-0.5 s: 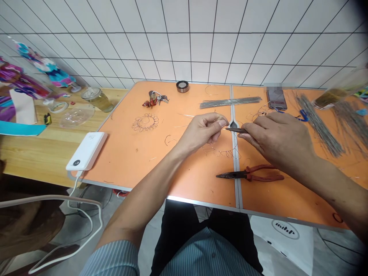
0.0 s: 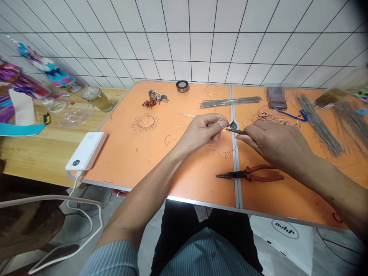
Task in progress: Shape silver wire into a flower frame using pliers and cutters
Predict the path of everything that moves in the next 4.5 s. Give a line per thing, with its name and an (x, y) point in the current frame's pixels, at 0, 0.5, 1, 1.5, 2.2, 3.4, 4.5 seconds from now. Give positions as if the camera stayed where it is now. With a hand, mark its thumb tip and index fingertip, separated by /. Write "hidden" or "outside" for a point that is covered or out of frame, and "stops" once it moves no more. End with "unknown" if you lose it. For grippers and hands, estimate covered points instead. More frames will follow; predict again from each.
right hand: (238, 136)/(249, 137) (241, 133)/(249, 132) (239, 133)/(248, 133) (239, 134)/(251, 133) (238, 137)/(251, 137) (238, 138)/(242, 141) (239, 135)/(239, 136)

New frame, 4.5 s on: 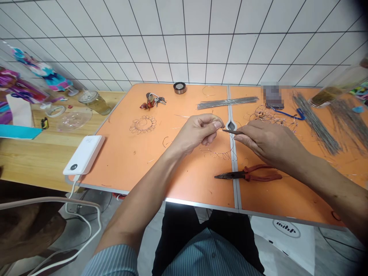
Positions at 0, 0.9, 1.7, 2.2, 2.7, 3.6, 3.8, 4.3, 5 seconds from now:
yellow-handled pliers: (237, 133) (236, 133) (244, 142) hidden hidden (240, 145) stops
left hand: (230, 121)/(221, 129) (231, 121)/(222, 130) (225, 113)/(221, 123) (225, 116)/(221, 126) (225, 119)/(220, 127) (228, 133)/(222, 134) (229, 133)/(222, 135) (235, 134)/(223, 137) (226, 123)/(218, 128)
right hand: (235, 135)/(236, 136) (235, 136)/(236, 138) (241, 134)/(237, 133) (229, 131)/(224, 135) (230, 130)/(227, 135) (229, 132)/(231, 135) (229, 133)/(231, 136) (228, 133)/(230, 135) (232, 125)/(234, 133)

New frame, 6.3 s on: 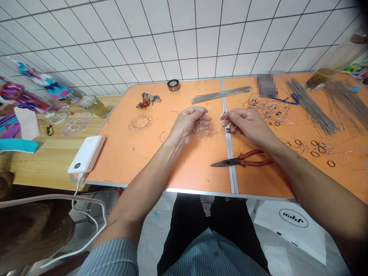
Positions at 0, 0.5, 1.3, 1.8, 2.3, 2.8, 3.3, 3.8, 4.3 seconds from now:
silver wire flower frame: (210, 125) (206, 117) (206, 117) (206, 117) (205, 120) (211, 117) (215, 107) (214, 111) (208, 108)
left hand: (208, 104)/(205, 112) (198, 103)/(199, 107) (199, 98)/(198, 105) (201, 97)/(200, 103) (204, 98)/(202, 107) (208, 98)/(207, 106) (219, 115)/(213, 119) (210, 102)/(206, 109) (201, 95)/(198, 104)
right hand: (223, 108)/(221, 121) (221, 116)/(225, 126) (215, 126)/(217, 120) (213, 131)/(217, 129) (210, 134)/(211, 129) (209, 129)/(215, 130) (220, 117)/(225, 119) (219, 120)/(222, 122) (213, 125)/(218, 127)

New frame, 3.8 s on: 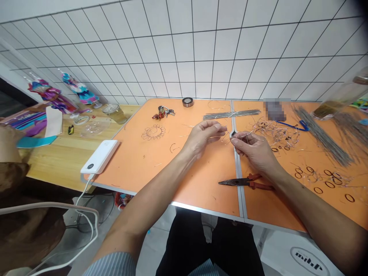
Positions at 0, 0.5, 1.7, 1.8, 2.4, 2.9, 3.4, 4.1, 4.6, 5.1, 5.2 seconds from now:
silver wire flower frame: (227, 130) (221, 127) (188, 106) (189, 108) (191, 107) (195, 110) (196, 112) (193, 108) (208, 120) (217, 132) (216, 132)
short thin wire piece: hidden hidden (195, 142) (195, 142) (195, 142) (195, 142) (192, 145) (202, 143) (240, 121) (229, 127) (228, 127)
left hand: (224, 122)/(219, 127) (216, 116)/(212, 123) (175, 98)/(177, 102) (178, 97)/(179, 103) (181, 94)/(184, 104) (185, 94)/(186, 105) (186, 100)/(186, 106) (181, 104)/(181, 104) (196, 108)/(197, 111) (218, 116)/(214, 123) (218, 117)/(215, 124)
right hand: (231, 139)/(233, 141) (225, 144)/(229, 146) (210, 142)/(208, 145) (204, 137)/(202, 139) (203, 133)/(200, 132) (205, 135)/(203, 136) (203, 142)/(201, 145) (213, 149)/(211, 151) (254, 122)/(245, 120) (236, 129)/(237, 134) (236, 131)/(238, 134)

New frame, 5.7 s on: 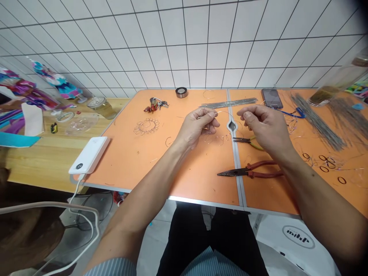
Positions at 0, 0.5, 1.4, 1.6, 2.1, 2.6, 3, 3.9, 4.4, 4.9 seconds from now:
yellow-handled pliers: (251, 142) (251, 142) (251, 142) (251, 142) (249, 141) (244, 134) (229, 127) (236, 124) (232, 123) (232, 123)
silver wire flower frame: (212, 129) (215, 147) (210, 151) stops
short thin wire piece: (228, 112) (225, 130) hidden hidden hidden hidden hidden hidden hidden hidden
left hand: (217, 111)/(215, 116) (221, 134)/(218, 136) (220, 119)/(218, 119) (221, 120)/(218, 119) (211, 114)/(212, 116) (211, 118)/(213, 118) (224, 122)/(222, 124) (219, 115)/(217, 116) (222, 115)/(217, 120) (222, 116)/(217, 120)
right hand: (243, 115)/(238, 117) (233, 127)/(231, 123) (223, 140)/(220, 139) (222, 139)/(219, 139) (257, 140)/(249, 136) (253, 135)/(253, 136) (234, 130)/(234, 128) (227, 125)/(229, 136) (228, 125)/(233, 134) (229, 126)/(234, 133)

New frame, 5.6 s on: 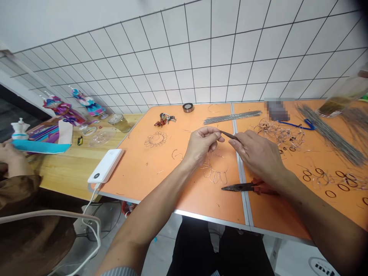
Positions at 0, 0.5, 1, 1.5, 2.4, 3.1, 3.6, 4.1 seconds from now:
yellow-handled pliers: (233, 137) (233, 138) (234, 138) (234, 147) hidden (246, 155) (245, 156) (243, 157)
left hand: (223, 132)/(219, 135) (223, 132)/(219, 135) (224, 132)/(219, 135) (223, 134)/(218, 135) (218, 127)/(213, 131) (220, 130)/(216, 132) (225, 136)/(220, 139) (217, 149)/(213, 151)
right hand: (231, 140)/(237, 146) (232, 141)/(239, 148) (232, 141)/(241, 151) (226, 141)/(233, 160) unknown

